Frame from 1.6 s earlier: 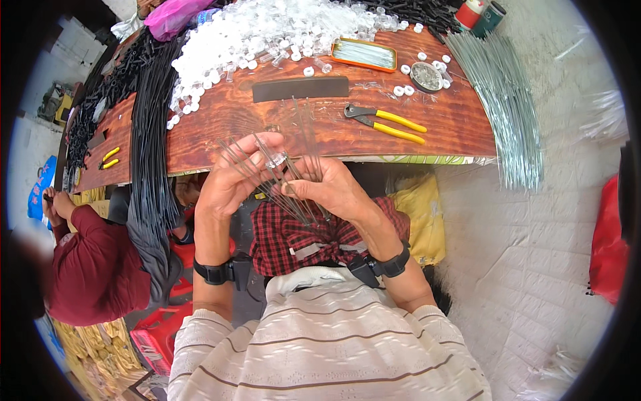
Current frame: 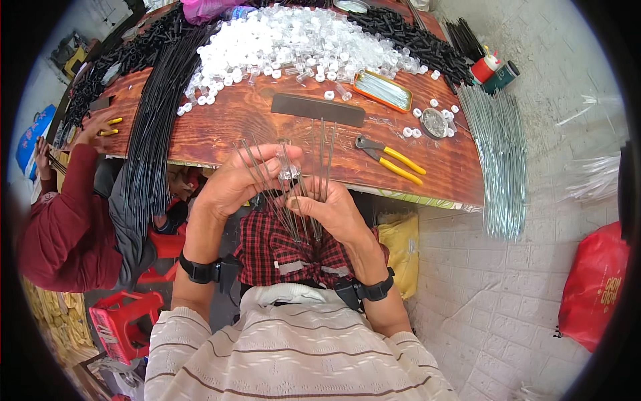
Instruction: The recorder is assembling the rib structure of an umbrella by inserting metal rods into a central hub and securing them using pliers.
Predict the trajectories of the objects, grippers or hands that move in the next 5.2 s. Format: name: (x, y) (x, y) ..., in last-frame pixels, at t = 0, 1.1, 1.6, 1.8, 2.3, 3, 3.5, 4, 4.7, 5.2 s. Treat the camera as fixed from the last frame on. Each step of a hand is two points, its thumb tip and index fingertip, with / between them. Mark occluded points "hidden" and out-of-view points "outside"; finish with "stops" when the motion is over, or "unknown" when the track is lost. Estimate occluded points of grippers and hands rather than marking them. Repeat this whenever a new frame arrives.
metal umbrella rib assembly with clear plastic hub: (290, 180) (290, 181) (291, 179) (291, 179) (294, 180) (304, 180) (304, 181) (305, 178) (300, 179) (294, 182)
left hand: (277, 160)/(293, 152) (277, 160)/(284, 155) (274, 161)/(284, 155) (275, 162)/(284, 153) (279, 159)/(286, 152) (286, 175)/(298, 158) (280, 190)/(297, 159) (296, 187)/(299, 155) (295, 181)/(294, 156) (286, 183)/(291, 158)
right hand: (294, 202)/(291, 197) (294, 202)/(290, 196) (293, 200)/(291, 197) (293, 199)/(292, 198) (295, 199)/(296, 198) (306, 199)/(305, 199) (306, 202)/(302, 199) (308, 198)/(302, 193) (305, 199)/(297, 191) (298, 201)/(290, 193)

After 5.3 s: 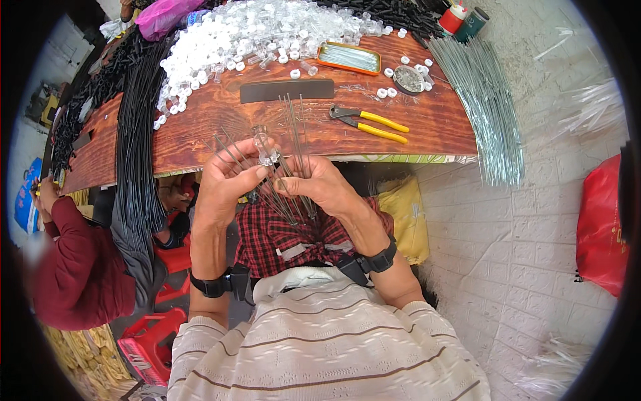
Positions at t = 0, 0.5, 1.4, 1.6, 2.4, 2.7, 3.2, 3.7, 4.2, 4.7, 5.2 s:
metal umbrella rib assembly with clear plastic hub: (273, 165) (268, 174) (263, 179) (265, 182) (265, 170) (266, 169) (262, 170) (264, 175) (272, 181) (282, 157) (279, 154)
left hand: (264, 170)/(264, 143) (260, 178)/(258, 150) (251, 181)/(253, 154) (254, 185)/(260, 157) (255, 173)/(255, 146) (255, 172)/(254, 146) (249, 173)/(248, 145) (257, 181)/(259, 158) (260, 192)/(270, 166) (268, 158)/(267, 125) (276, 155)/(267, 125)
right hand: (280, 184)/(273, 177) (286, 186)/(281, 176) (273, 197)/(278, 191) (274, 201)/(281, 196) (284, 181)/(279, 176) (284, 180)/(280, 177) (276, 179)/(277, 179) (277, 185)/(276, 184) (286, 195)/(281, 188) (294, 170)/(290, 168) (285, 172)/(294, 170)

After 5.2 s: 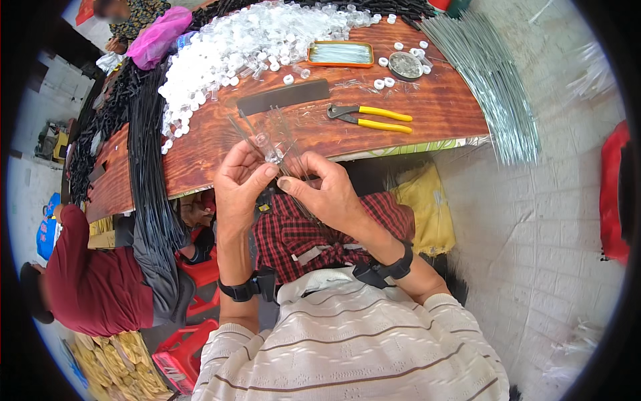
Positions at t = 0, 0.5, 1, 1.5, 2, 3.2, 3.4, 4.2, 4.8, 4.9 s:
metal umbrella rib assembly with clear plastic hub: (277, 163) (279, 168) (275, 175) (282, 180) stops
left hand: (273, 165)/(262, 136) (273, 169)/(262, 138) (269, 178)/(264, 154) (275, 186)/(270, 159) (276, 189)/(273, 159) (270, 190)/(267, 164) (269, 187)/(266, 161) (273, 184)/(269, 161) (281, 187)/(274, 160) (281, 185)/(274, 160)
right hand: (285, 181)/(295, 177) (292, 194)/(293, 180) (325, 156)/(297, 166) (299, 186)/(295, 187) (298, 192)/(299, 188) (294, 191)/(294, 184) (291, 203)/(289, 195) (291, 194)/(291, 190) (296, 196)/(296, 192) (295, 195)/(298, 192)

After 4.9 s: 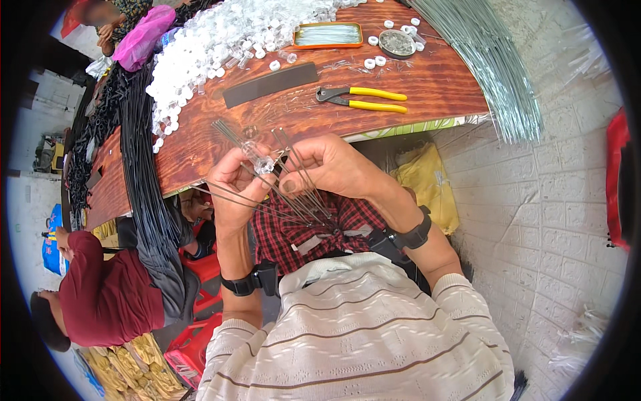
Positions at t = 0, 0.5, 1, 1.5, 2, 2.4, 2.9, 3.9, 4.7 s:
metal umbrella rib assembly with clear plastic hub: (268, 173) (268, 162) (269, 157) (261, 163) (270, 169) (273, 174) (270, 174) (274, 166) (273, 164)
left hand: (270, 175)/(262, 150) (265, 165)/(258, 133) (265, 158)/(260, 131) (255, 165)/(252, 136) (270, 175)/(258, 146) (276, 180)/(267, 155) (274, 173)/(258, 155) (260, 154)/(266, 142) (258, 155)/(261, 144)
right hand: (285, 185)/(288, 182) (282, 179)/(287, 177) (292, 163)/(290, 161) (283, 173)/(284, 170) (288, 180)/(285, 176) (287, 189)/(288, 186) (287, 183)/(287, 177) (288, 173)/(284, 171) (288, 174)/(285, 169)

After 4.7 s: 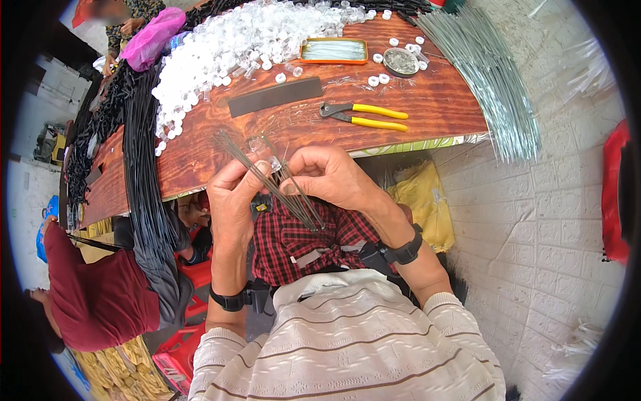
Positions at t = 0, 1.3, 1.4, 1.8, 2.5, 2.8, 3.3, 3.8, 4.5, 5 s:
left hand: (261, 165)/(264, 155) (268, 184)/(263, 157) (268, 183)/(263, 156) (269, 179)/(264, 154) (267, 175)/(267, 150) (270, 167)/(269, 144) (267, 174)/(266, 152) (264, 173)/(266, 147) (261, 168)/(262, 145) (254, 181)/(258, 155)
right hand: (289, 186)/(286, 181) (287, 193)/(287, 185) (287, 194)/(288, 184) (290, 189)/(291, 181) (289, 184)/(286, 181) (289, 180)/(288, 173) (286, 184)/(289, 182) (287, 177)/(290, 179) (288, 171)/(288, 176) (283, 179)/(287, 188)

